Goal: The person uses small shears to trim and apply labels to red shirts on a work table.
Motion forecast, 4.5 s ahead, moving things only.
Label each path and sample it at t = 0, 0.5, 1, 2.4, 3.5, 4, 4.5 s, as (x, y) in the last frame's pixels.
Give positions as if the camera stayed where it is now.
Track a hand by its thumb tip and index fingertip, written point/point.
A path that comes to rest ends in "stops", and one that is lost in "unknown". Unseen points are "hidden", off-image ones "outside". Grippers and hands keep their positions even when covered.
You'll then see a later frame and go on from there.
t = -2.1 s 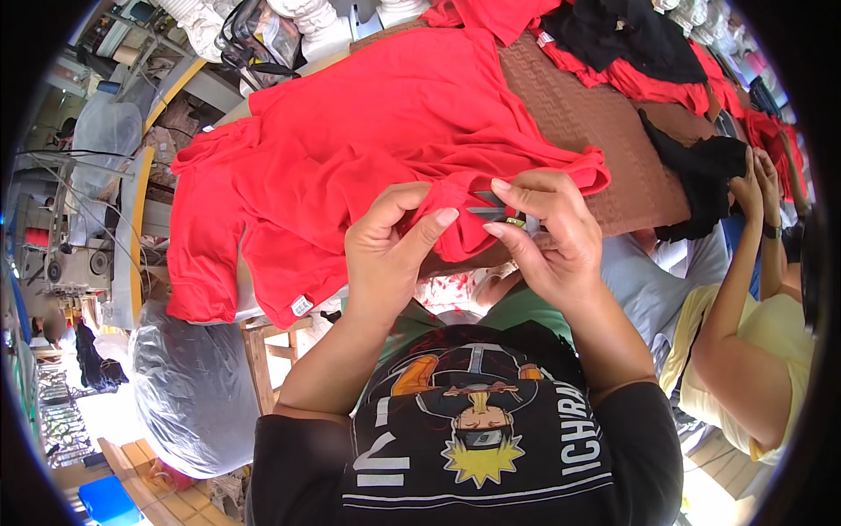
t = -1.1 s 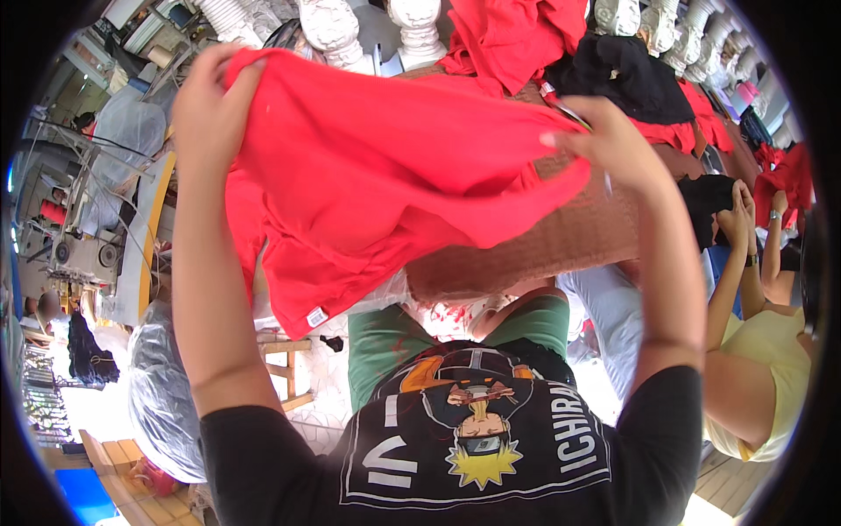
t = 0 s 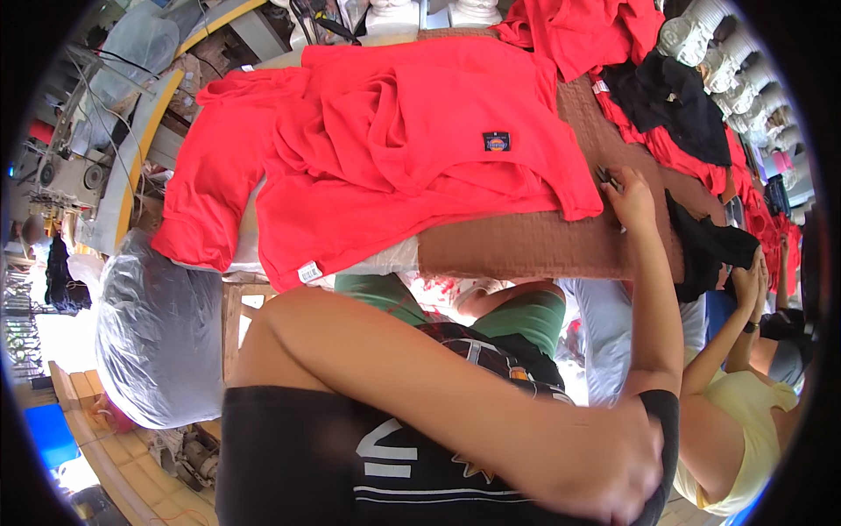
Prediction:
red shirt with logo patch: (453, 131) (447, 84) (418, 101) (578, 24) stops
red shirt with white label: (342, 210) (342, 210) (342, 210) outside (423, 146) (432, 205) (271, 240)
left hand: (586, 509)/(603, 502) (215, 49)/(241, 38) (232, 113)/(306, 131) (149, 57)/(166, 52) (243, 176)/(252, 186) (269, 230)/(283, 228) (103, 233)/(119, 213)
right hand: (607, 178)/(612, 167) (703, 176)/(700, 189) (582, 91)/(555, 126) (745, 90)/(732, 76) (629, 188)/(621, 189) (672, 213)/(651, 203) (702, 84)/(671, 57)

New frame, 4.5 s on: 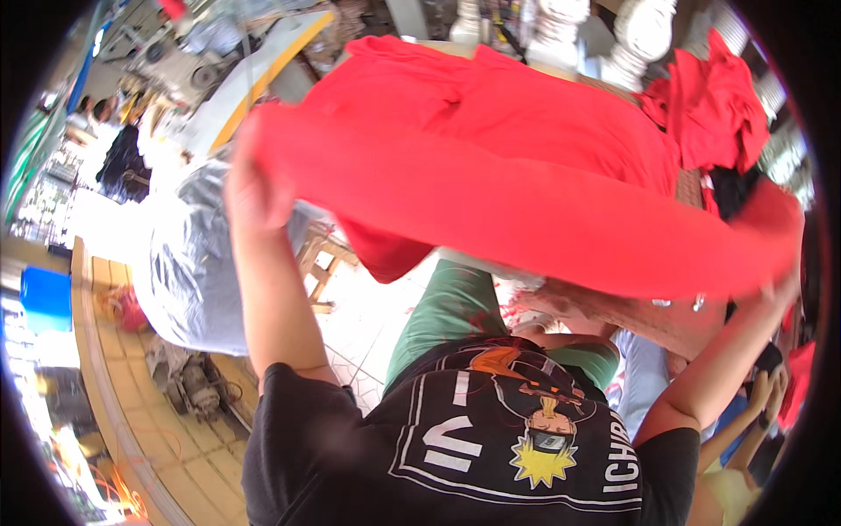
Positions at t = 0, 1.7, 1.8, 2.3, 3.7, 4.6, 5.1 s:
red shirt with white label: (506, 210) (541, 164) (545, 166) (568, 169) (769, 227) (567, 214) (593, 195)
left hand: (241, 121)/(267, 110) (455, 111)/(426, 106) (447, 107)/(422, 104) (442, 97)/(423, 92) unknown
right hand: (786, 210)/(771, 180) (676, 249)/(678, 240) (677, 251)/(678, 241) (675, 243)/(677, 232) unknown

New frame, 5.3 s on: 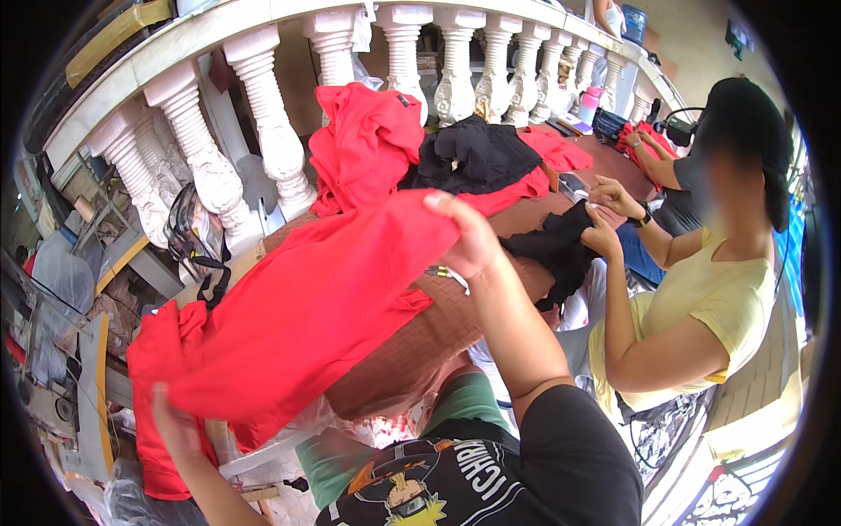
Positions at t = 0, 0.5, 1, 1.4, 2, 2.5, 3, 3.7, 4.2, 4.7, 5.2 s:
small thread snips with yellow-green handle: (444, 272) (444, 272) (444, 272) (442, 271) (440, 269) (447, 271) (449, 264) (439, 282) (469, 284) (457, 271) (454, 274)
red shirt with white label: (315, 309) (260, 265) (196, 222) (321, 341) (336, 353) (338, 355) (314, 360) stops
left hand: (163, 388)/(172, 376) (62, 265)/(84, 229) unknown
right hand: (431, 198)/(414, 197) (516, 68)/(480, 61) outside (477, 273)/(472, 271) (436, 282)/(442, 261) (446, 271)/(449, 268) (452, 260)/(447, 262) (426, 283)/(421, 290) (471, 258)/(451, 261) (463, 241)/(438, 242) (452, 247)/(427, 248)

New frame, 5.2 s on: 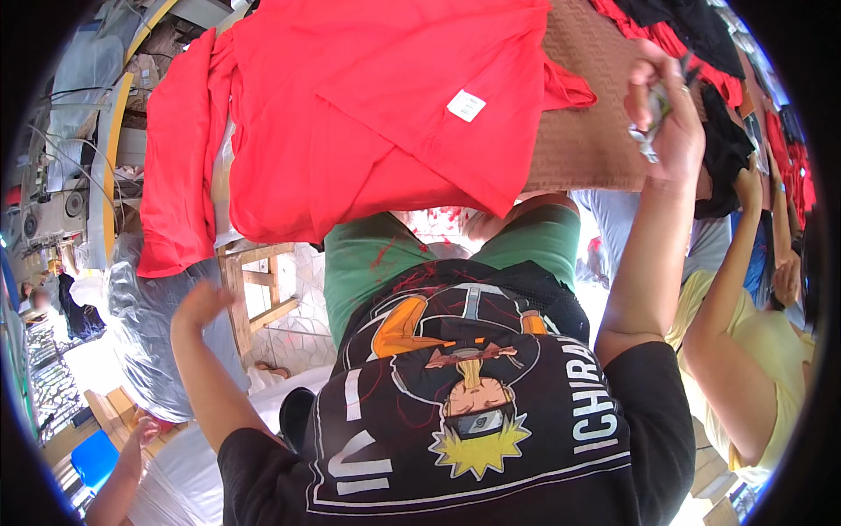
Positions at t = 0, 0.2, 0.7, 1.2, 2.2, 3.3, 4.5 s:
small thread snips with yellow-green handle: (661, 100) (531, 107) (490, 169) (460, 124) (476, 142) (493, 131) hidden
left hand: (232, 301)/(224, 307) (400, 187)/(389, 165) (377, 152)/(369, 145) (428, 163)/(434, 134) (423, 157)/(433, 138) (402, 170)/(397, 159) (403, 178)/(400, 171)
right hand: (677, 69)/(639, 42) (503, 110)/(486, 112) (476, 195)/(476, 172) (454, 137)/(453, 120) (467, 149)/(469, 141) (492, 131)/(482, 131) unknown

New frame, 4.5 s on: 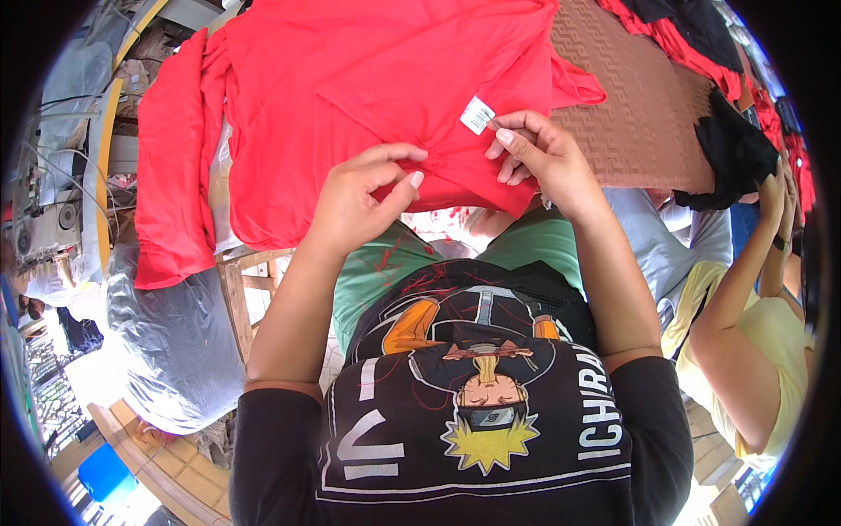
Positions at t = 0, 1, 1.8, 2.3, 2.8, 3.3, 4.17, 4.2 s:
small thread snips with yellow-green handle: hidden (484, 157) (483, 153) (471, 147) (457, 155) (468, 172) (523, 114) (523, 113)
left hand: (415, 178)/(412, 171) (429, 153)/(426, 145) (421, 142)/(421, 134) (435, 156)/(429, 139) (421, 145)/(419, 146) (409, 180)/(400, 162) (460, 147)/(457, 125) (461, 147)/(458, 124)

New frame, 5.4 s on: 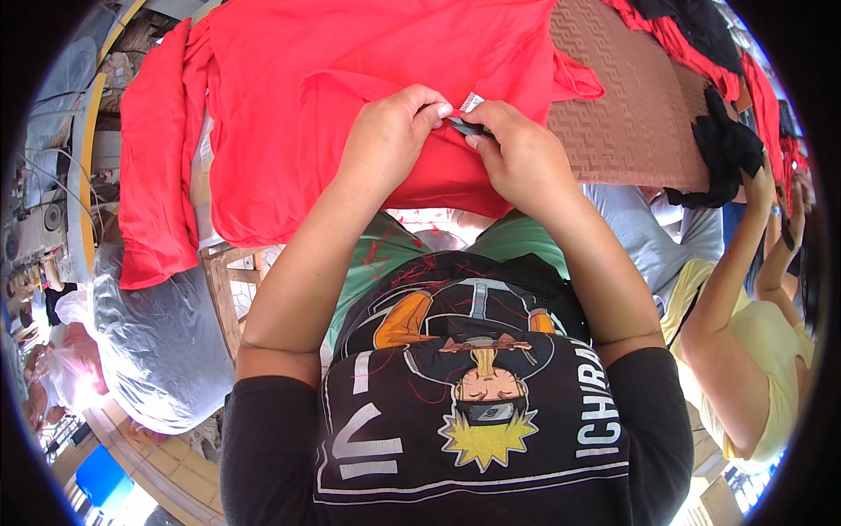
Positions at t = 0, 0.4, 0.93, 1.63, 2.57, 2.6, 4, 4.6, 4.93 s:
small thread snips with yellow-green handle: (472, 129) (477, 124) (481, 132) (515, 101) (641, 36) (635, 37) (487, 126) (462, 134) (542, 94)
red shirt with white label: (374, 92) (376, 93) (394, 77) (372, 104) (372, 104) (372, 104) (378, 98) (379, 95) (382, 69)
left hand: (442, 108)/(437, 106) (434, 136)/(433, 118) (432, 117)/(427, 111) (320, 266)/(346, 237) (339, 243)/(341, 226) (346, 238)/(348, 221) (441, 130)/(441, 118) (434, 132)/(437, 122) (460, 128)/(454, 126)
right hand: (476, 136)/(475, 122) (476, 129)/(472, 114) (473, 143)/(471, 125) (508, 112)/(507, 87) (638, 48)/(630, 17) (642, 54)/(632, 21) (488, 136)/(479, 120) (476, 140)/(468, 127) (548, 106)/(537, 85)

